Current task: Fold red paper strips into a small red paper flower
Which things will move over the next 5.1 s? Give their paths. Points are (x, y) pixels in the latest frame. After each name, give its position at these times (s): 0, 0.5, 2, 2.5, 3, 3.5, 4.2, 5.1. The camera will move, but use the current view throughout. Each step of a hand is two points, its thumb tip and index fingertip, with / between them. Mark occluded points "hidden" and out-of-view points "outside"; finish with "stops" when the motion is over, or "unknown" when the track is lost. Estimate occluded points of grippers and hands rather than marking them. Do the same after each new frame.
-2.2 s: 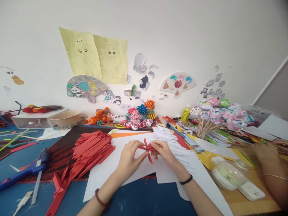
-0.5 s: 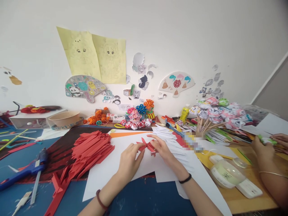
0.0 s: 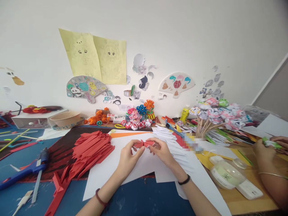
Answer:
small red and white paper flower: (143, 144) (144, 144) (140, 147) (142, 151) (145, 151) (147, 150) (145, 150) (147, 151)
left hand: (144, 147)/(142, 144) (141, 145)/(143, 144) (131, 138)/(137, 143) (136, 141)/(139, 145) (137, 141)/(138, 147) (147, 156)/(145, 146) (141, 151)/(143, 149) (146, 154)/(146, 154)
right hand: (148, 145)/(146, 141) (150, 145)/(147, 139) (145, 155)/(146, 135) (145, 154)/(141, 146) (146, 153)/(145, 144) (148, 149)/(152, 152) (146, 151)/(146, 149) (148, 150)/(150, 153)

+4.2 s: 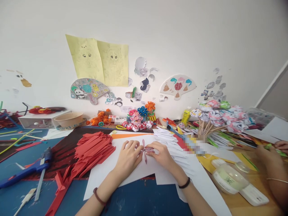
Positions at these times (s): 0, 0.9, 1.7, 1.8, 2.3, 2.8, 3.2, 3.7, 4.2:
left hand: (141, 152)/(144, 150) (146, 155)/(146, 155) (146, 160)/(147, 149) (147, 161)/(147, 150) (149, 162)/(147, 148) (151, 164)/(148, 148) (153, 165)/(150, 150) (148, 161)/(150, 148) (142, 146)/(140, 147)
right hand: (146, 152)/(146, 150) (148, 151)/(150, 154) (149, 152)/(150, 149) (149, 152)/(150, 149) (149, 153)/(148, 149) (149, 154)/(145, 146) (148, 155)/(145, 146) (147, 154)/(143, 149) (152, 142)/(150, 151)

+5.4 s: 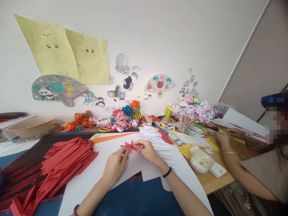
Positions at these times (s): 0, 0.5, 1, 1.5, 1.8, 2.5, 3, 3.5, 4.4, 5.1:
left hand: (129, 151)/(130, 155) (130, 154)/(130, 150) (130, 155)/(130, 152) (125, 156)/(129, 152) (126, 157)/(129, 154) (126, 159)/(128, 159) (128, 158)/(127, 160) (127, 158)/(127, 160) (128, 158)/(128, 160) (127, 156)/(127, 157)
right hand: (135, 146)/(132, 147) (135, 147)/(132, 147) (137, 142)/(133, 143) (131, 156)/(130, 150) (130, 159)/(130, 153) (130, 158)/(130, 158) (130, 158)/(130, 156) (131, 157)/(130, 156) (131, 156)/(131, 155) (131, 156)/(130, 154)

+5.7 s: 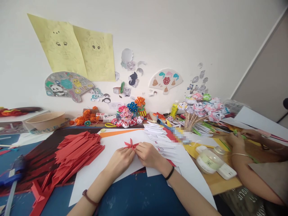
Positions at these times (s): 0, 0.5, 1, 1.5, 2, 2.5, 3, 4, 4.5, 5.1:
left hand: (134, 154)/(131, 159) (135, 157)/(131, 161) (135, 157)/(132, 162) (134, 157)/(132, 162) (134, 156)/(131, 162) (133, 156)/(131, 162) (132, 157)/(131, 162) (134, 154)/(135, 155) (131, 149)/(132, 151) (133, 148)/(133, 149)
right hand: (137, 153)/(138, 156) (138, 155)/(139, 159) (138, 155)/(139, 159) (137, 154)/(139, 159) (137, 153)/(139, 159) (137, 152)/(138, 159) (138, 152)/(139, 159) (141, 149)/(138, 154) (136, 152)/(136, 151) (139, 148)/(138, 149)

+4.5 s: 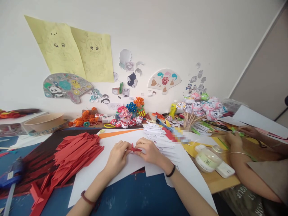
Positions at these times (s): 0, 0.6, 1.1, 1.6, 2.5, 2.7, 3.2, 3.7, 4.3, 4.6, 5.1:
left hand: (130, 149)/(131, 151) (132, 148)/(132, 150) (131, 149)/(132, 152) (135, 152)/(135, 154) (134, 150)/(132, 154) (132, 148)/(130, 151) (132, 149)/(129, 152) (133, 150)/(130, 153) (133, 150)/(130, 153) (132, 150)/(131, 154) (132, 148)/(131, 153)
right hand: (135, 152)/(135, 151) (138, 148)/(137, 150) (136, 151)/(136, 153) (137, 151)/(136, 154) (134, 150)/(135, 149) (133, 153)/(136, 150) (134, 153)/(137, 155) stops

